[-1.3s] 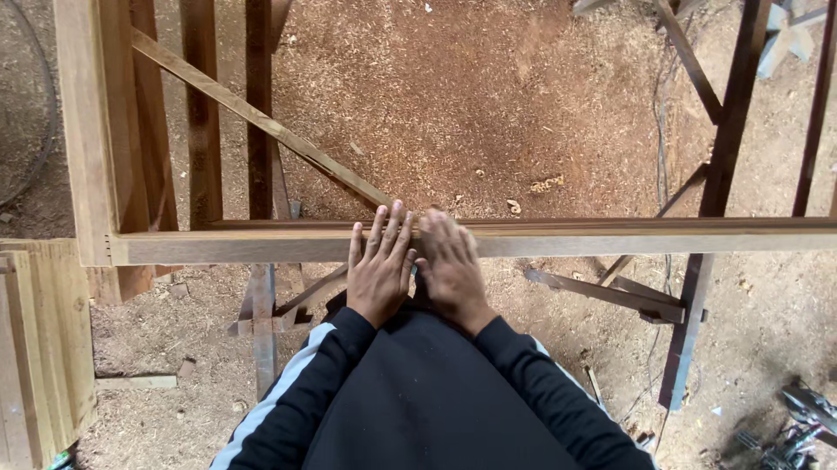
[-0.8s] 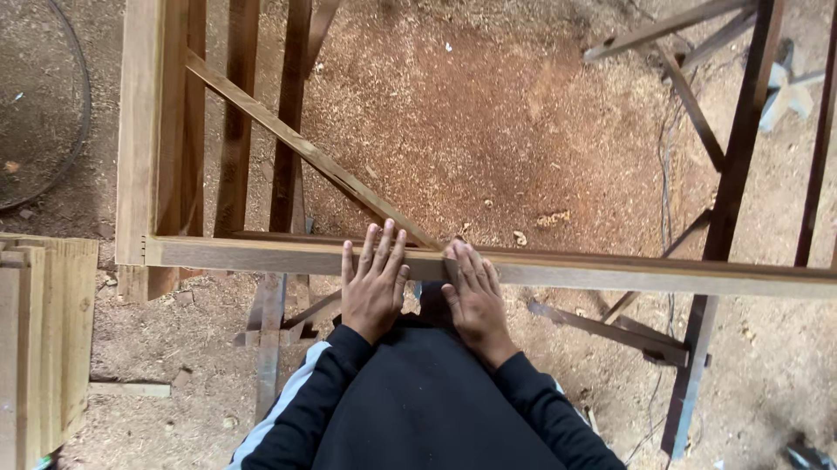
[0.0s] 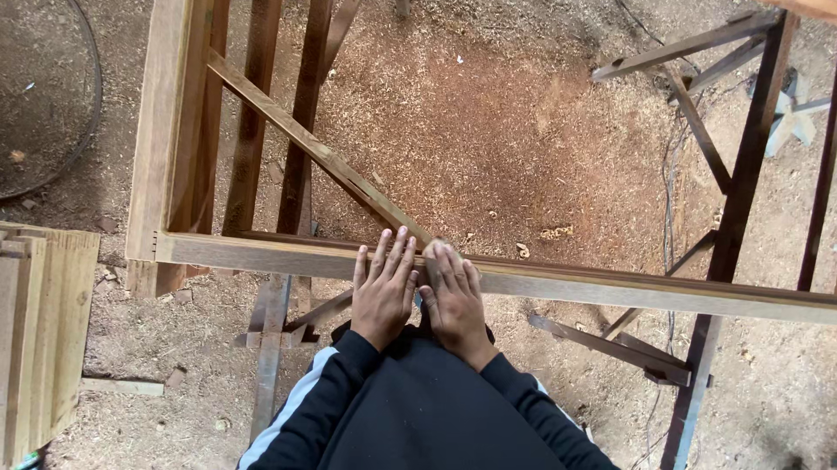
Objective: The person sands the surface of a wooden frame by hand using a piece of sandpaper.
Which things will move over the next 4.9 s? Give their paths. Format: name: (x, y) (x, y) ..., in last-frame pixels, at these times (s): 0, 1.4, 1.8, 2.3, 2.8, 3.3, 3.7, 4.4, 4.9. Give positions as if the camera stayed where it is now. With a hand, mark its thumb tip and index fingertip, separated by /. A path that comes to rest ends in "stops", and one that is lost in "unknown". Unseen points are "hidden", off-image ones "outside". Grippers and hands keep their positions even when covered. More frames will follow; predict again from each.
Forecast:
folded piece of sandpaper: (434, 256) (502, 274) (528, 277) (535, 272) (526, 276) (532, 272) (545, 274) stops
left hand: (415, 276)/(411, 241) (480, 281)/(471, 246) (496, 286)/(496, 252) (501, 284)/(499, 251) (502, 284)/(505, 253) (502, 285)/(508, 255) (504, 282)/(508, 252) (519, 280)/(514, 245) (540, 295)/(536, 258)
right hand: (426, 288)/(434, 250) (498, 301)/(503, 264) (522, 299)/(529, 265) (526, 289)/(537, 257) (519, 294)/(529, 263) (518, 286)/(534, 259) (530, 289)/(550, 264) (539, 301)/(546, 269) (542, 299)/(552, 269)

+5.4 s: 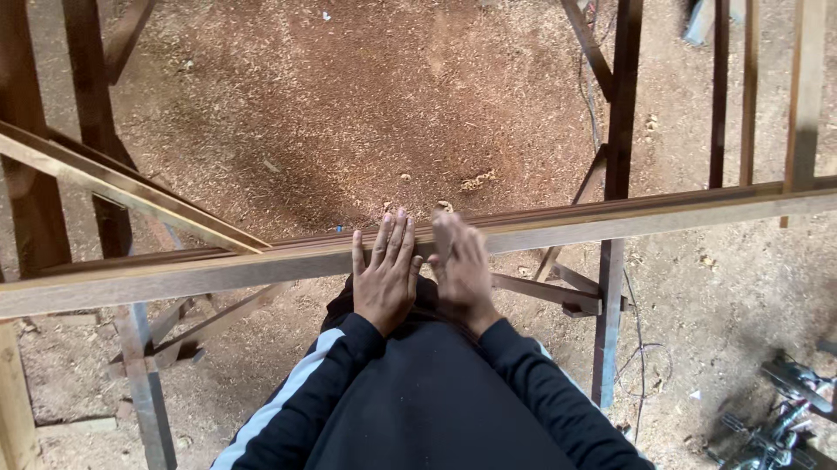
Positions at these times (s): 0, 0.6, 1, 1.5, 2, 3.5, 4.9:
folded piece of sandpaper: (445, 231) (503, 225) (524, 221) (526, 229) (529, 232) (469, 230) (378, 244)
left hand: (418, 258)/(410, 220) (449, 253)/(442, 215) (490, 253)/(481, 215) (492, 239)/(481, 203) (488, 250)/(482, 212) (431, 240)/(415, 209) (364, 260)/(350, 225)
right hand: (441, 255)/(449, 218) (490, 245)/(503, 212) (511, 243)/(526, 206) (521, 258)/(523, 223) (524, 260)/(528, 225) (472, 259)/(466, 223) (392, 273)/(378, 238)

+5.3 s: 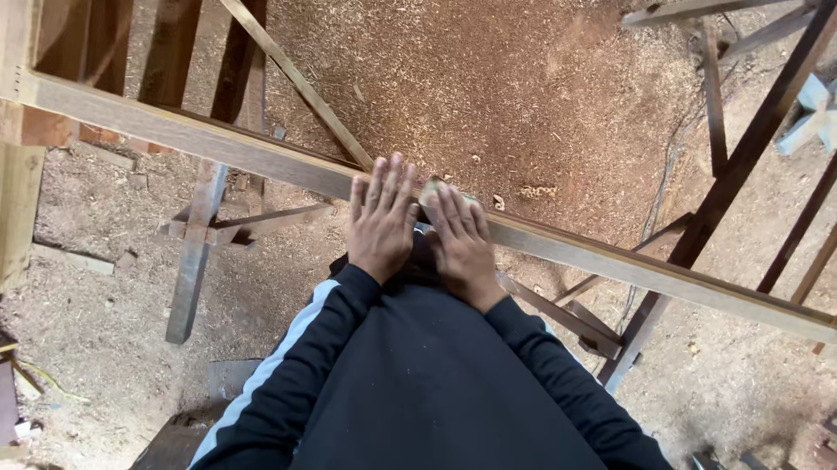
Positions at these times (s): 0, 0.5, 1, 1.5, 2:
folded piece of sandpaper: (435, 197) (430, 213) (404, 205) (310, 173) (254, 149)
left hand: (417, 207)/(412, 168) (410, 212)/(401, 175) (348, 194)/(342, 152) (257, 164)/(252, 123) (227, 165)/(211, 123)
right hand: (436, 236)/(440, 196) (427, 243)/(429, 204) (399, 240)/(403, 196) (298, 208)/(300, 163) (253, 192)/(238, 148)

